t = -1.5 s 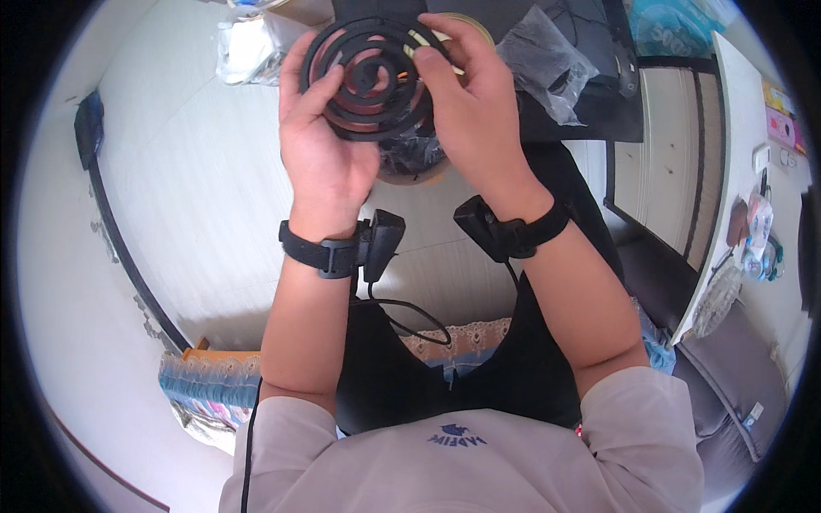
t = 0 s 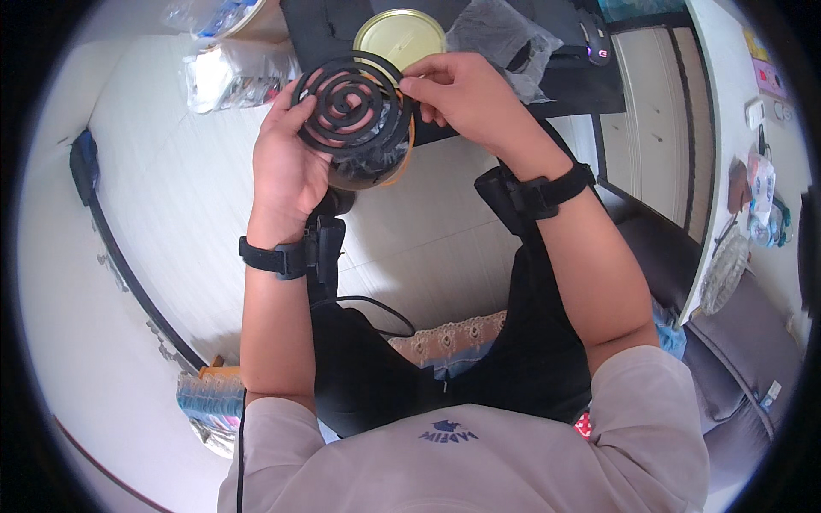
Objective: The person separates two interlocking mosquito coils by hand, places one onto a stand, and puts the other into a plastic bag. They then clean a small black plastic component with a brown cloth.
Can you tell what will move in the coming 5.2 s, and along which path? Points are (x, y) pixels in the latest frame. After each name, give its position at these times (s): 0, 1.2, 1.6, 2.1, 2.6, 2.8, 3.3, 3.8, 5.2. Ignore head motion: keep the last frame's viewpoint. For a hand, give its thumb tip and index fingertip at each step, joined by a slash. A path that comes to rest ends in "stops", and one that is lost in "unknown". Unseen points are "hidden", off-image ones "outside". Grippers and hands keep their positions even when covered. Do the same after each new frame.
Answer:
black spiral mosquito coil: (350, 103) (422, 51) (407, 52) stops
black double mosquito coil: (508, 54) (508, 54) (508, 54) (508, 54) (508, 54) (508, 54) (499, 44) (494, 36) (482, 16)
clear plastic bag: (503, 45) (503, 45) (503, 45) (503, 45) (503, 45) (503, 45) (493, 37) (489, 32) (458, 26)
left hand: (307, 95)/(325, 72) (294, 99)/(306, 88) (299, 99)/(313, 85) (324, 89)/(340, 76) (350, 81)/(366, 70) unknown
right hand: (405, 87)/(406, 85) (452, 41)/(451, 46) (458, 52)/(452, 59) (539, 56)/(534, 60) (526, 58)/(519, 62) (504, 61)/(497, 63) (505, 63)/(501, 67) (507, 50)/(503, 54) (537, 7)/outside

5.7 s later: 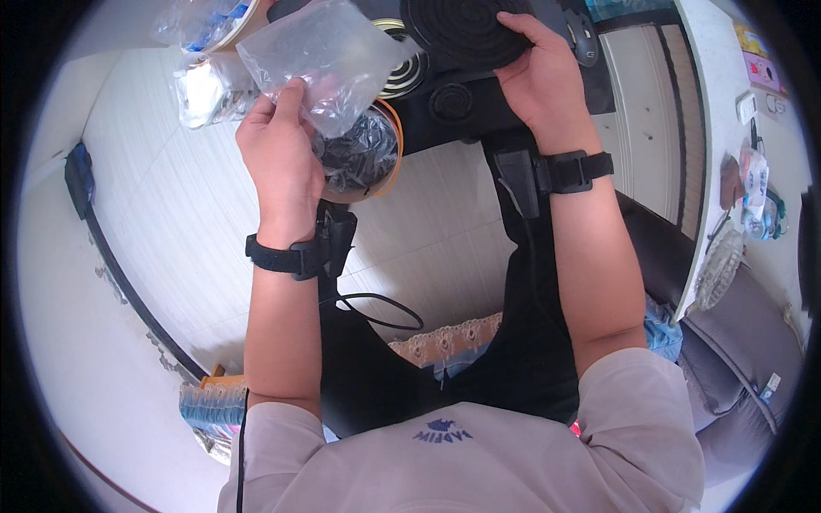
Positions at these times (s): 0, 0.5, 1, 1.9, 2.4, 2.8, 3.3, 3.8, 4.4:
black double mosquito coil: (467, 18) (401, 63) (396, 54) (400, 16) (291, 89) (292, 91) (296, 78) (299, 79) (308, 70)
clear plastic bag: (323, 64) (328, 79) (320, 63) (451, 15) stops
left hand: (294, 82)/(303, 77) (303, 77)/(325, 56) (288, 70)/(318, 56) (289, 80)/(312, 71) (309, 85)/(299, 63) (310, 87)/(299, 64) (272, 80)/(294, 60) (302, 82)/(306, 61) (271, 72)/(304, 52)
right hand: (505, 14)/outside (426, 45)/(416, 41) (429, 33)/(417, 25) (446, 9)/outside (346, 71)/(338, 47) (342, 82)/(337, 56) (348, 62)/(344, 42) (341, 74)/(364, 24) (352, 56)/(371, 22)

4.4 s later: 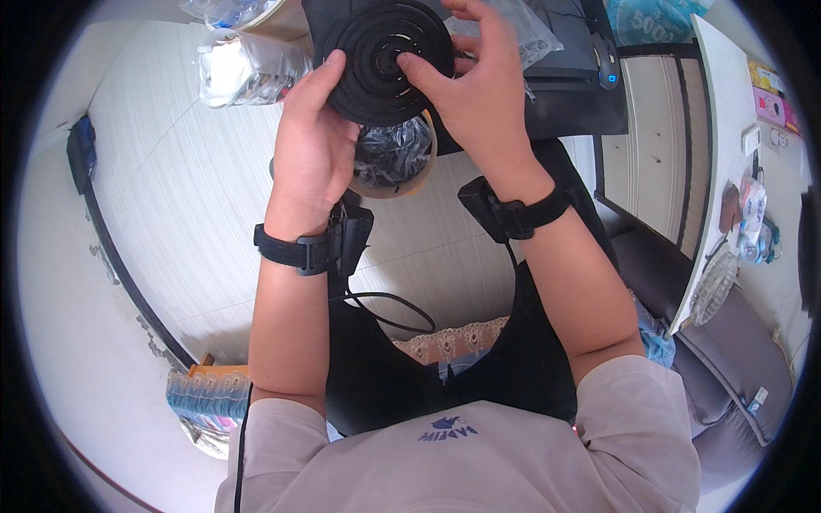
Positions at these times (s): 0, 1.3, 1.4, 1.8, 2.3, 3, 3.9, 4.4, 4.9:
left hand: (330, 55)/(362, 41) (323, 46)/(373, 43) (326, 47)/(375, 46) (327, 47)/(377, 49) (359, 69)/(388, 50) (358, 62)/(385, 44) (355, 59)/(386, 52) (345, 66)/(368, 46) (350, 62)/(357, 47)
right hand: (413, 54)/(434, 25) (403, 85)/(423, 49) (401, 85)/(423, 49) (401, 84)/(425, 48) (398, 73)/(426, 56) (395, 75)/(424, 63) (391, 80)/(418, 70) (393, 86)/(427, 65) (397, 97)/(426, 67)

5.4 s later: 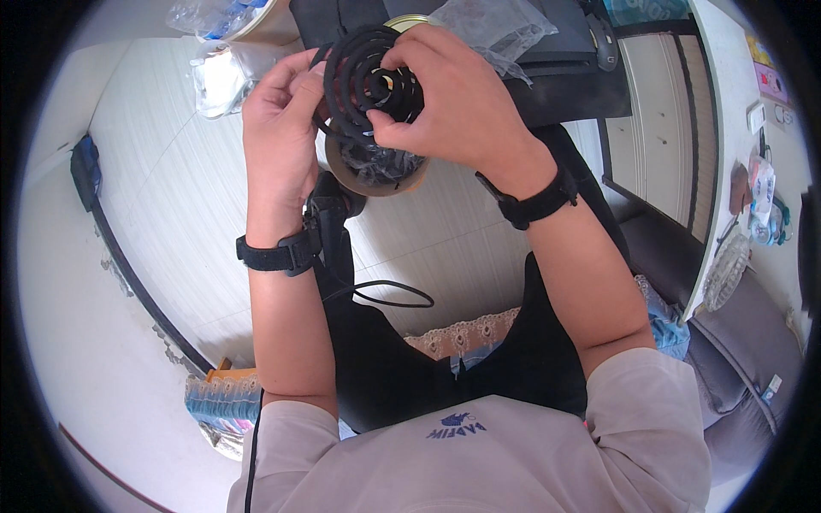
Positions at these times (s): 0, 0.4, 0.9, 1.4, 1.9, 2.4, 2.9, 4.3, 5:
black double mosquito coil: (372, 85) (368, 83) (360, 88) (367, 82) (365, 82) (366, 88) (346, 51) (346, 69) (354, 71)
left hand: (317, 64)/(330, 51) (315, 65)/(327, 51) (336, 77)/(334, 47) (342, 74)/(343, 41) (329, 78)/(334, 38) (326, 87)/(341, 41) (304, 45)/(318, 10) (324, 67)/(328, 46) (340, 68)/(346, 45)
right hand: (384, 112)/(399, 65) (377, 110)/(397, 67) (375, 120)/(390, 73) (380, 114)/(393, 53) (375, 122)/(385, 55) (377, 125)/(382, 62) (406, 21)/(403, 37) (374, 85)/(373, 52) (375, 80)/(390, 50)

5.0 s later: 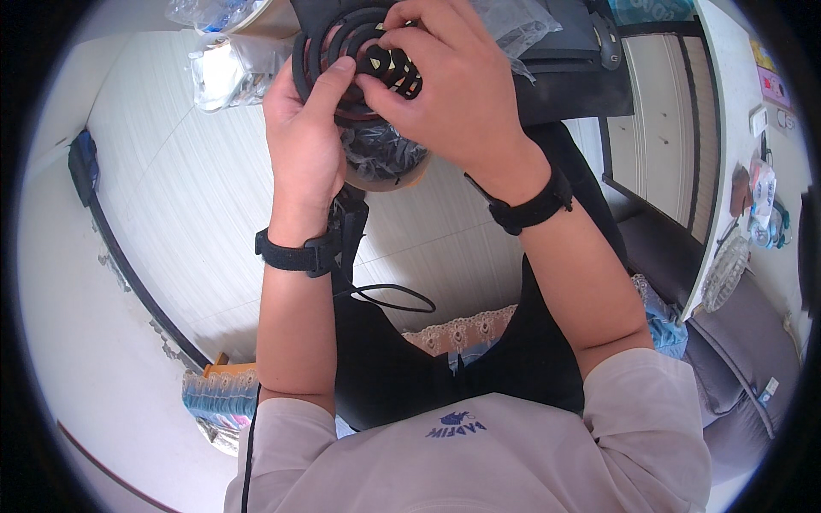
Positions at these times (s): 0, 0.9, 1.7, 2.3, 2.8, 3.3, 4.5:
black double mosquito coil: (357, 64) (357, 65) (354, 54) (332, 59) (376, 84) (375, 68) (310, 74)
left hand: (342, 61)/(348, 38) (337, 59)/(343, 32) (306, 53)/(320, 33) (299, 56)/(310, 40) (340, 67)/(359, 59) (345, 68)/(352, 59) (286, 78)/(290, 69)
right hand: (378, 73)/(394, 43) (378, 74)/(391, 45) (411, 28)/(416, 25) (451, 27)/(452, 23) (417, 56)/(408, 53) (409, 49)/(395, 45) (465, 108)/(455, 84)

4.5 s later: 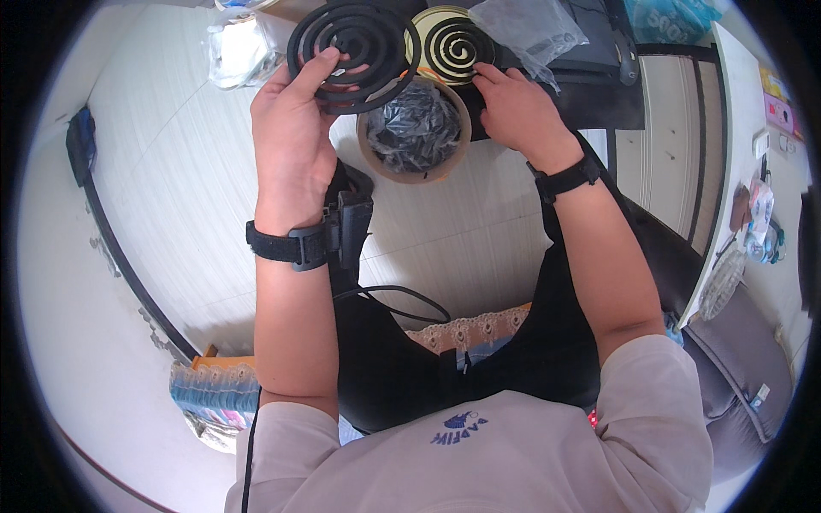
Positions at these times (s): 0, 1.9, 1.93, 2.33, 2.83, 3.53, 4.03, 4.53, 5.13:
black spiral mosquito coil: (458, 47) (455, 44) (455, 45) (454, 45) (460, 25) (444, 61) (438, 46) (414, 46) (425, 62)
black double mosquito coil: (353, 54) (317, 64) (316, 65) (319, 67) (318, 61) (424, 81) (424, 69) (411, 56) (421, 69)
left hand: (328, 55)/(332, 46) (296, 70)/(303, 61) (296, 70)/(303, 61) (299, 71)/(307, 62) (300, 68)/(304, 50) (367, 46)/(395, 25) (396, 34)/(421, 24) (366, 29)/(384, 16) (382, 38)/(399, 29)
right hand: (491, 109)/(482, 84) (470, 49)/(458, 27) (470, 49)/(458, 27) (469, 50)/(460, 29) (469, 29)/outside (452, 72)/(488, 19) (449, 59)/(488, 18) (458, 26)/(470, 5) (463, 49)/(449, 41)

